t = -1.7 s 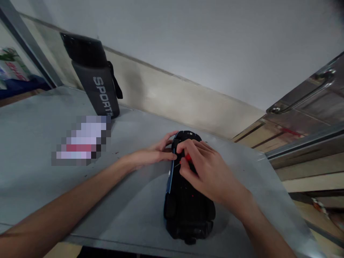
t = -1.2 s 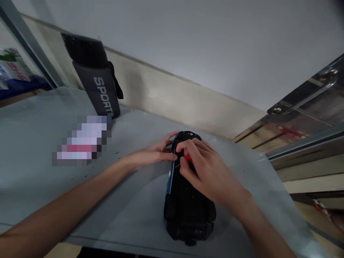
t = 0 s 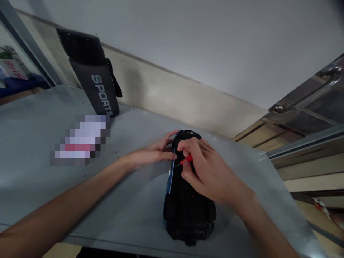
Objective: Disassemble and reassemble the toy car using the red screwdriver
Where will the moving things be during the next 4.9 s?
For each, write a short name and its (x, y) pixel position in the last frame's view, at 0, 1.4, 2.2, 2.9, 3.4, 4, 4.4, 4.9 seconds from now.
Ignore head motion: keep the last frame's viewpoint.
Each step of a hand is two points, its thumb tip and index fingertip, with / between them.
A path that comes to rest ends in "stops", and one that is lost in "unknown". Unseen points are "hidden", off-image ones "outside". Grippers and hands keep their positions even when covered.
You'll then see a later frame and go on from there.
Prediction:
red screwdriver: (187, 159) (200, 166) (212, 154) (215, 156) (215, 156) (232, 154) (212, 163) hidden
blue toy car body shell: (170, 179) (167, 176) hidden hidden hidden (169, 170) (169, 173) (170, 175)
left hand: (179, 156)/(181, 131) (179, 156)/(183, 131) (174, 180)/(178, 168) (173, 176)/(175, 166) (179, 171)/(176, 169) (180, 140)/(181, 131) (182, 151)/(185, 132) (180, 153)/(183, 131)
right hand: (185, 158)/(179, 158) (197, 158)/(192, 159) (211, 149)/(204, 148) (212, 151)/(206, 149) (212, 151)/(206, 149) (230, 139)/(219, 150) (204, 159)/(206, 161) (188, 136)/(195, 133)

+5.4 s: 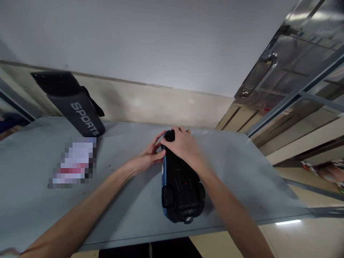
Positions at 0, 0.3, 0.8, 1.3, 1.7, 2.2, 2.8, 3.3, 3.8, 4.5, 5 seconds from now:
red screwdriver: hidden hidden hidden (197, 161) (195, 153) (162, 142) (164, 151) (162, 154) stops
right hand: (163, 140)/(171, 132) (163, 141)/(171, 132) (164, 139)/(170, 132) (187, 135)/(188, 134) (195, 150)/(197, 154) (163, 147)/(164, 146) (164, 151)/(164, 157) (164, 151)/(161, 155) (165, 153)/(162, 157) (165, 154)/(161, 157) (167, 153)/(164, 157)

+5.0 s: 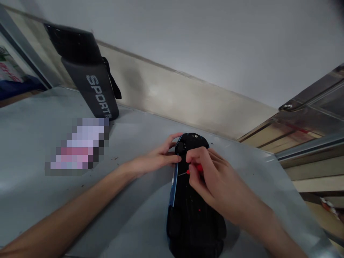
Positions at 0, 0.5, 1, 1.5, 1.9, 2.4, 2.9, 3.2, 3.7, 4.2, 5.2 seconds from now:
red screwdriver: (193, 171) (190, 171) (194, 171) (194, 172) (196, 170) (195, 171) (201, 171) (208, 172) (221, 162) (223, 166) (223, 166)
left hand: (184, 158)/(187, 135) (184, 159)/(187, 135) (184, 159)/(187, 134) (183, 161)/(188, 134) (183, 159)/(187, 134) (184, 158)/(189, 134) (182, 158)/(184, 133) (182, 159)/(186, 137) (179, 189)/(182, 179) (183, 179)/(179, 179) (177, 178)/(173, 179)
right hand: (193, 166)/(189, 171) (189, 164)/(186, 170) (190, 168)/(185, 168) (192, 168)/(187, 173) (190, 166)/(186, 171) (192, 167)/(185, 170) (195, 165)/(190, 169) (199, 167)/(195, 166) (220, 152)/(213, 148) (219, 154)/(214, 151) (220, 155)/(216, 151)

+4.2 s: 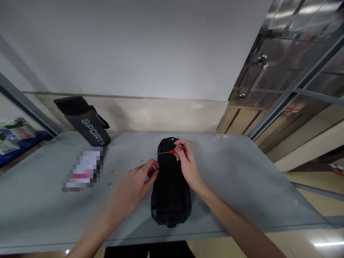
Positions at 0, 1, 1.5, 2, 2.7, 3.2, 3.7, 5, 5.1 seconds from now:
red screwdriver: (172, 152) (171, 152) (164, 156) (155, 161) (151, 160) (152, 159) (153, 159) (151, 160) (152, 162)
right hand: (177, 146)/(175, 145) (176, 146)/(176, 145) (166, 151)/(165, 155) (159, 160)/(158, 165) (156, 159)/(154, 162) (154, 158)/(151, 160) (155, 159)/(153, 160) (154, 159)/(151, 163) (157, 161)/(151, 162)

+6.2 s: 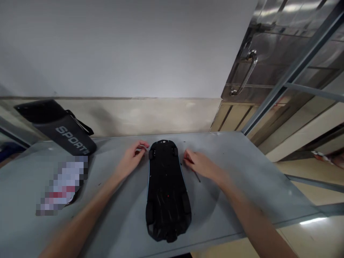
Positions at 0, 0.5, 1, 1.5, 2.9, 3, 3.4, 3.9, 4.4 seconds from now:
red screwdriver: (191, 165) (193, 176) hidden hidden hidden hidden hidden hidden hidden
black toy car chassis: (167, 189) (169, 189) (172, 189) (173, 189) (201, 172) (201, 172) (200, 171) (205, 172) (209, 173)
blue toy car body shell: (148, 184) (150, 185) (152, 187) (153, 187) (171, 188) (170, 188) stops
left hand: (148, 148)/(150, 147) (149, 158)/(154, 147) (151, 163)/(155, 144) (152, 164)/(154, 143) (155, 162)/(155, 144) (156, 162)/(155, 143) (157, 159)/(155, 143) stops
right hand: (185, 160)/(186, 161) (174, 147)/(175, 147) (150, 154)/(160, 144) (149, 152)/(158, 140) (190, 152)/(189, 152) unknown

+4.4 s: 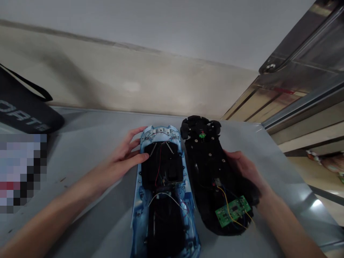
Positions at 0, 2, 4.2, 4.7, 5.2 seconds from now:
black toy car chassis: (216, 173) hidden (222, 173) (219, 185) (162, 208)
blue toy car body shell: (164, 194) (164, 197) (163, 191) (162, 200) (152, 210)
left hand: (151, 152)/(149, 129) (151, 152)/(152, 128) (146, 149)/(149, 130) (143, 152)/(151, 131) (143, 155)/(149, 131)

